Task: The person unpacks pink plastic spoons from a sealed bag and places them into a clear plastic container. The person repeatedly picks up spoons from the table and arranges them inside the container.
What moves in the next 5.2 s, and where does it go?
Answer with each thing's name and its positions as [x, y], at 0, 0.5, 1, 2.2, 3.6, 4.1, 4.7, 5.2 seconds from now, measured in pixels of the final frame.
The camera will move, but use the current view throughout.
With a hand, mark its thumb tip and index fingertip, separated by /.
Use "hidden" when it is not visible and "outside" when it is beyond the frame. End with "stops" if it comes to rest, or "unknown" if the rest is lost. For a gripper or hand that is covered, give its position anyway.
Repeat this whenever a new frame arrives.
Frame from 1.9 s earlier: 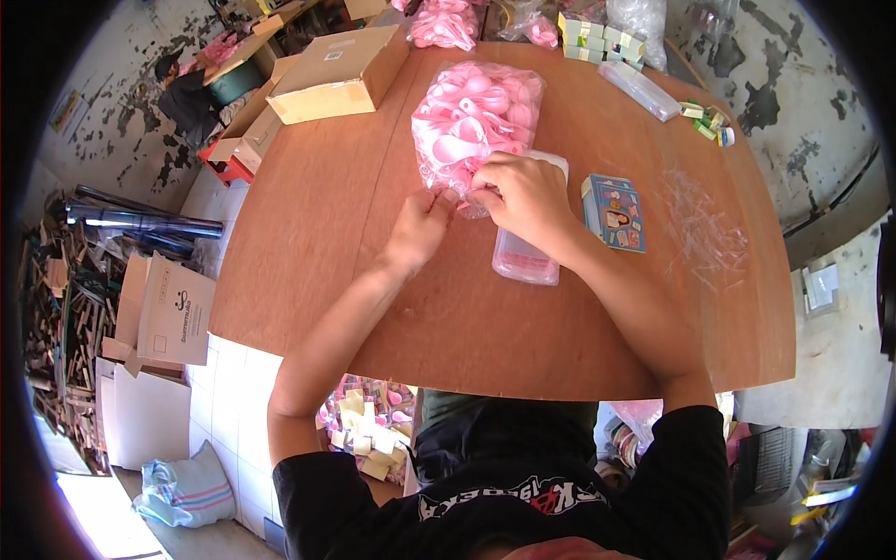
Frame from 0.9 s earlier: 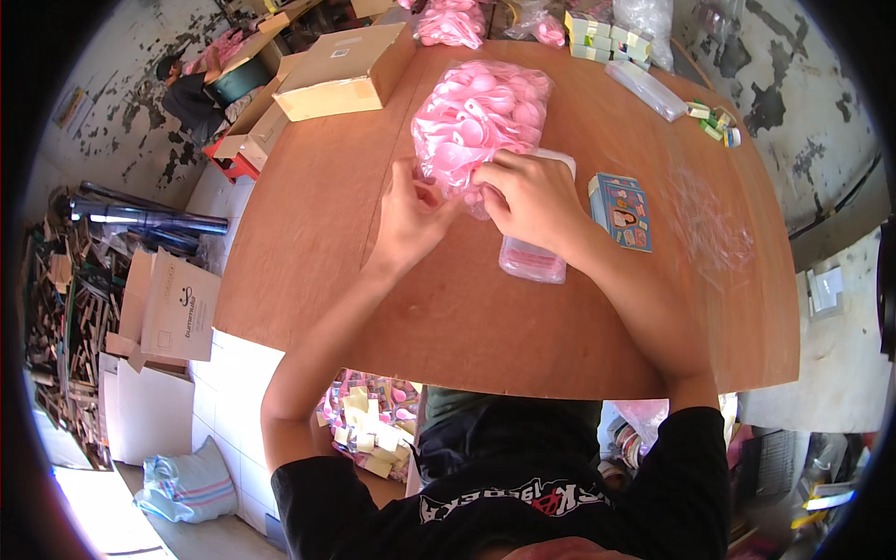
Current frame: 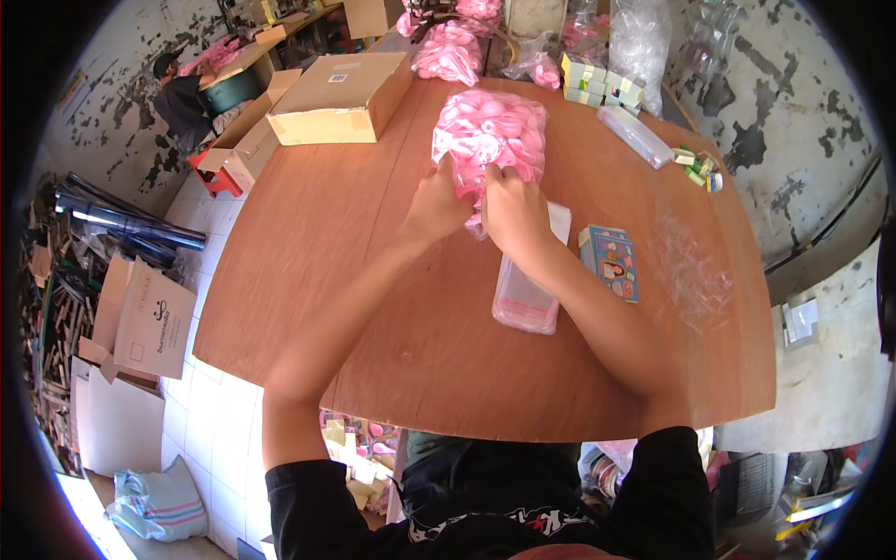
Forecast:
clear bag of pink spoons: [490, 143] [494, 132] [499, 122] [499, 136] stops
bunch of pink spoons: hidden hidden hidden [494, 173] [518, 239] [413, 238] [381, 242] [381, 239]
bunch of pink spoons: hidden hidden hidden [556, 191] [592, 265] [601, 251] stops
left hand: [472, 195]/[456, 160] [460, 158]/[458, 140] [446, 156]/[441, 143] [440, 158]/[430, 147] [513, 236]/[504, 214] [424, 219]/[420, 212] [391, 222]/[389, 214] [351, 198]/[348, 199]
right hand: [496, 195]/[498, 181] [530, 162]/[537, 160] [480, 155]/[457, 129] [535, 203]/[532, 177] [579, 270]/[574, 247] [601, 243]/[590, 224] [593, 245]/[583, 227] [592, 248]/[582, 228]

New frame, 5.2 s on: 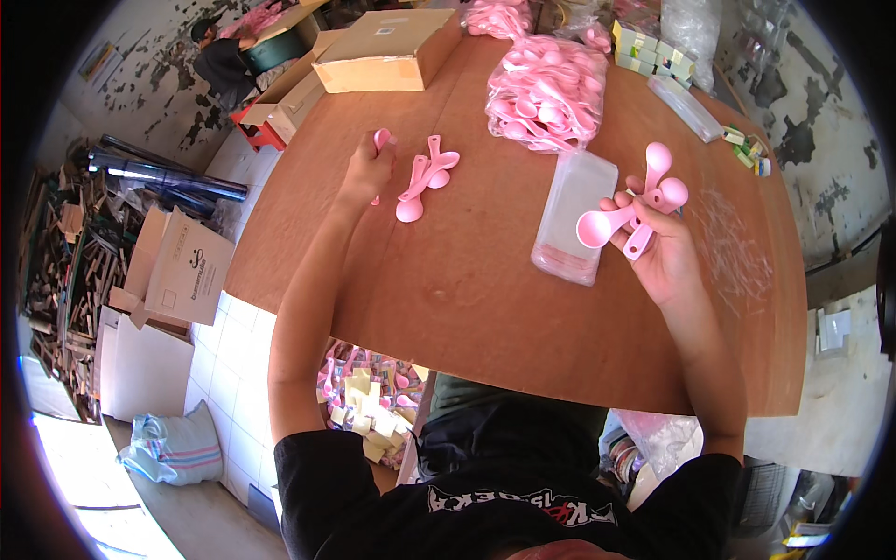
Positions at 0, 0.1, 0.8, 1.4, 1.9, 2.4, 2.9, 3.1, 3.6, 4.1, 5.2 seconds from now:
bunch of pink spoons: [640, 206] [633, 207] [558, 219] [312, 267] [277, 241] [164, 213] [337, 134] [363, 138] stops
pink plastic spoon: [381, 151] [383, 145] [385, 176] [385, 176] [385, 176] hidden hidden hidden hidden hidden hidden
bunch of pink spoons: hidden hidden hidden hidden hidden hidden hidden hidden hidden [527, 105] [534, 149]
left hand: [394, 139]/[391, 142] [391, 142]/[386, 145] [495, 200]/[487, 174] [413, 206]/[431, 209] [435, 198]/[436, 198] [388, 152]/[368, 148] [416, 139]/[394, 138] [423, 137]/[399, 136] [424, 133]/[398, 136] [434, 127]/[406, 123] [537, 122]/[557, 112]
right hand: [637, 200]/[628, 179] [635, 201]/[624, 180] [549, 221]/[539, 198] [473, 188]/[462, 175] [535, 115]/[537, 113] [469, 160]/[460, 150] [467, 143]/[465, 138] [527, 119]/[521, 100] [544, 118]/[536, 87] [538, 107]/[523, 98] [593, 194]/[594, 157]

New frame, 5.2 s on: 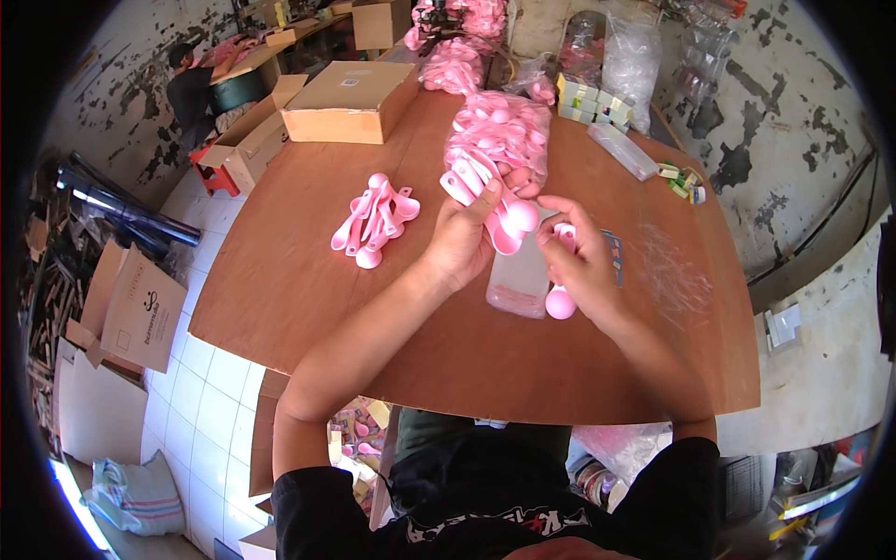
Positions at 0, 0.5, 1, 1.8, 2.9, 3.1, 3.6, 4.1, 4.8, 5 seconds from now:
bunch of pink spoons: [493, 200] [414, 208] [346, 180] [349, 201] [338, 203] [338, 203] [338, 203] [338, 203] hidden hidden
pink plastic spoon: [561, 277] [449, 228] [439, 195] hidden hidden hidden hidden hidden hidden hidden
bunch of pink spoons: hidden hidden hidden hidden [510, 223] [483, 209] [420, 205] [397, 195] [311, 155] [325, 162]
pink plastic spoon: hidden hidden hidden hidden hidden hidden hidden hidden [488, 181] [449, 192]
left hand: [496, 177]/[512, 167] [447, 213]/[438, 207] [367, 186]/[355, 182] [364, 185]/[354, 192] [492, 185]/[510, 182] [454, 172]/[479, 163] [426, 181]/[432, 183] [422, 181]/[435, 173] [332, 164]/[315, 165] [335, 178]/[317, 173]
right hand: [543, 237]/[543, 205] [452, 180]/[452, 165] [436, 139]/[442, 132] [478, 190]/[485, 175] [501, 202]/[490, 205] [490, 172]/[476, 177] [453, 147]/[449, 174] [411, 141]/[416, 170] [511, 195]/[514, 188] [474, 216]/[482, 210]

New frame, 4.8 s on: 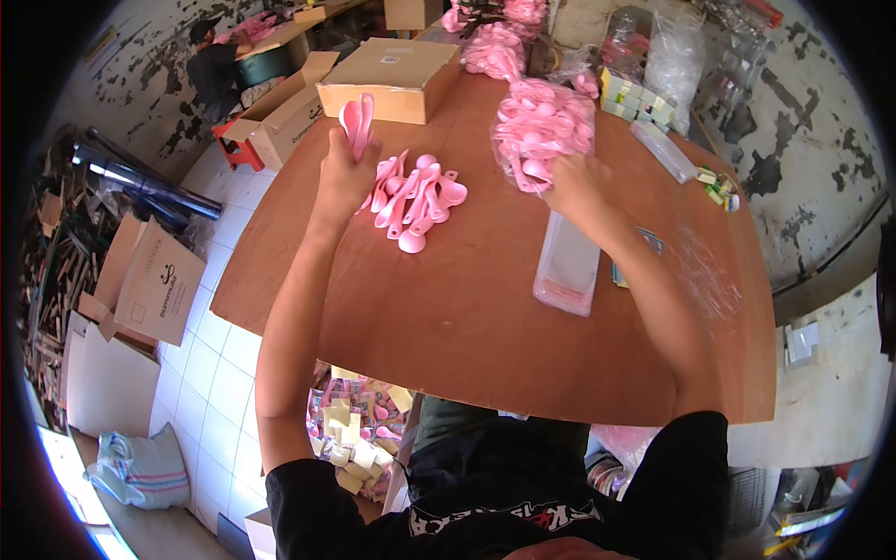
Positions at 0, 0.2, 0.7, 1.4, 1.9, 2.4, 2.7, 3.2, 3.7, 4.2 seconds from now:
pink plastic spoon: [539, 171] [505, 180] [458, 181] hidden hidden hidden hidden hidden hidden hidden
bunch of pink spoons: hidden hidden hidden hidden hidden [589, 180] [587, 200] [529, 192] [439, 205] [390, 172]
pink plastic spoon: hidden hidden hidden hidden hidden hidden hidden hidden [522, 207] [498, 209]
left hand: [380, 140]/[360, 139] [379, 155]/[359, 148] [419, 159]/[401, 152] [434, 154]/[407, 137] [512, 180]/[498, 156] [563, 218]/[551, 214] [592, 198]/[591, 206] [554, 200]/[561, 200] [469, 212]/[471, 197] [417, 180]/[412, 167]
right hand: [563, 187]/[566, 180] [530, 207]/[537, 201] [475, 178]/[484, 178] [547, 163]/[552, 153] [548, 156]/[546, 155] [603, 186]/[598, 180] [616, 208]/[608, 202] [547, 217]/[547, 206] [544, 180]/[537, 174] [528, 202]/[527, 194]

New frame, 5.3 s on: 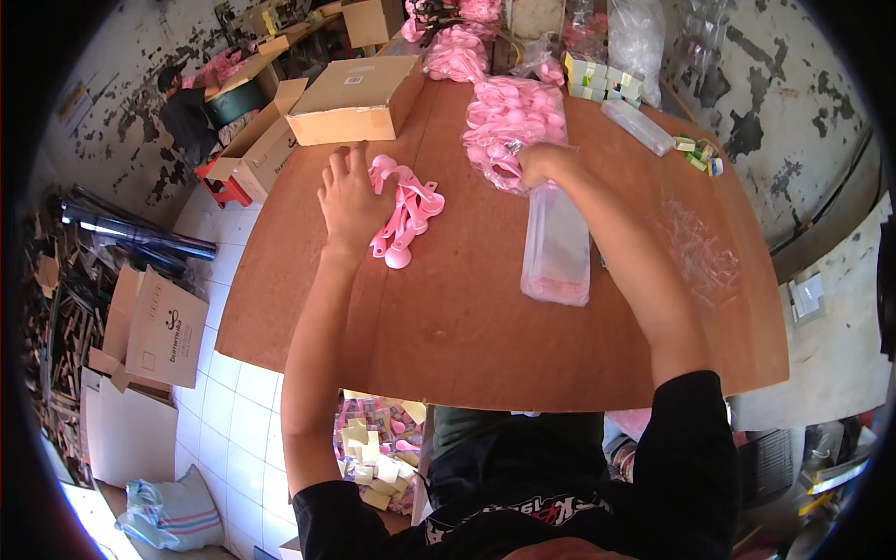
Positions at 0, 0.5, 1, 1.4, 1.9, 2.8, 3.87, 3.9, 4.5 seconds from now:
bunch of pink spoons: hidden hidden [519, 184] [459, 183] [403, 212] [378, 171] hidden hidden hidden
left hand: [392, 178]/[364, 143] [498, 218]/[491, 187] [509, 185]/[532, 187] [463, 185]/[470, 170] [415, 202]/[397, 176] [380, 171]/[369, 154] [402, 188]/[382, 164] [410, 187]/[390, 162] [494, 194]/[486, 170]
right hand: [537, 184]/[529, 164] [524, 167]/[516, 152] [515, 199]/[517, 151] [467, 202]/[458, 158] [510, 171]/[517, 165] [414, 186]/[422, 184] [490, 171]/[492, 149] [491, 172]/[493, 150] [517, 164]/[517, 147]

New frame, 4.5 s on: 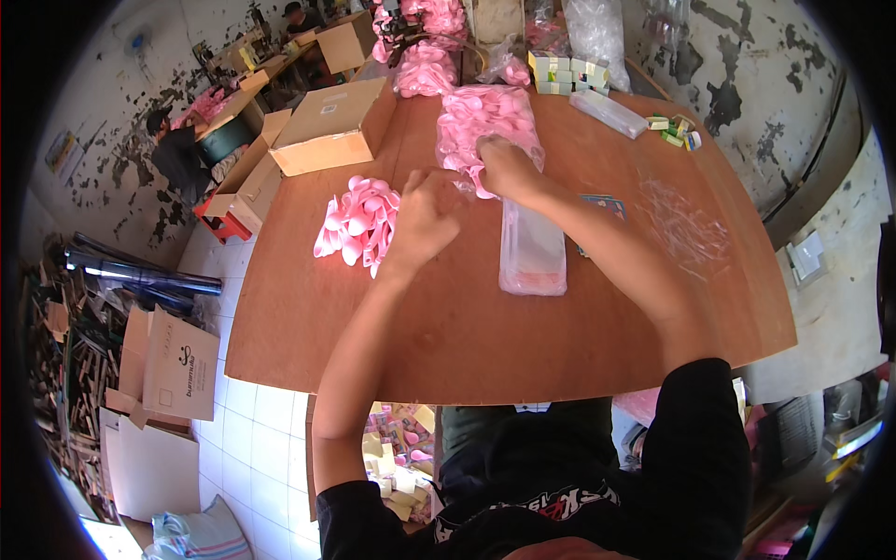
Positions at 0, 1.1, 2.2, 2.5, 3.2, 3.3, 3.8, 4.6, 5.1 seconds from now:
bunch of pink spoons: [480, 179] [491, 218] [342, 209] [298, 201] [352, 192] [356, 192] hidden hidden hidden
pink plastic spoon: hidden hidden hidden [479, 172] [411, 211] hidden hidden hidden hidden
bunch of pink spoons: hidden hidden hidden hidden hidden hidden hidden [474, 180] [423, 222]
left hand: [463, 201]/[454, 179] [489, 192]/[498, 185] [357, 206]/[358, 194] [309, 204]/[303, 194] [362, 189]/[327, 167] [367, 187]/[331, 166] [396, 202]/[363, 169] [480, 201]/[474, 191] [426, 211]/[435, 203]
right hand: [487, 169]/[485, 154] [509, 220]/[499, 202] [496, 185]/[491, 178] [498, 179]/[498, 178] [420, 200]/[425, 200] [472, 196]/[475, 193] [504, 157]/[482, 129] [499, 206]/[499, 168] [444, 227]/[427, 198]

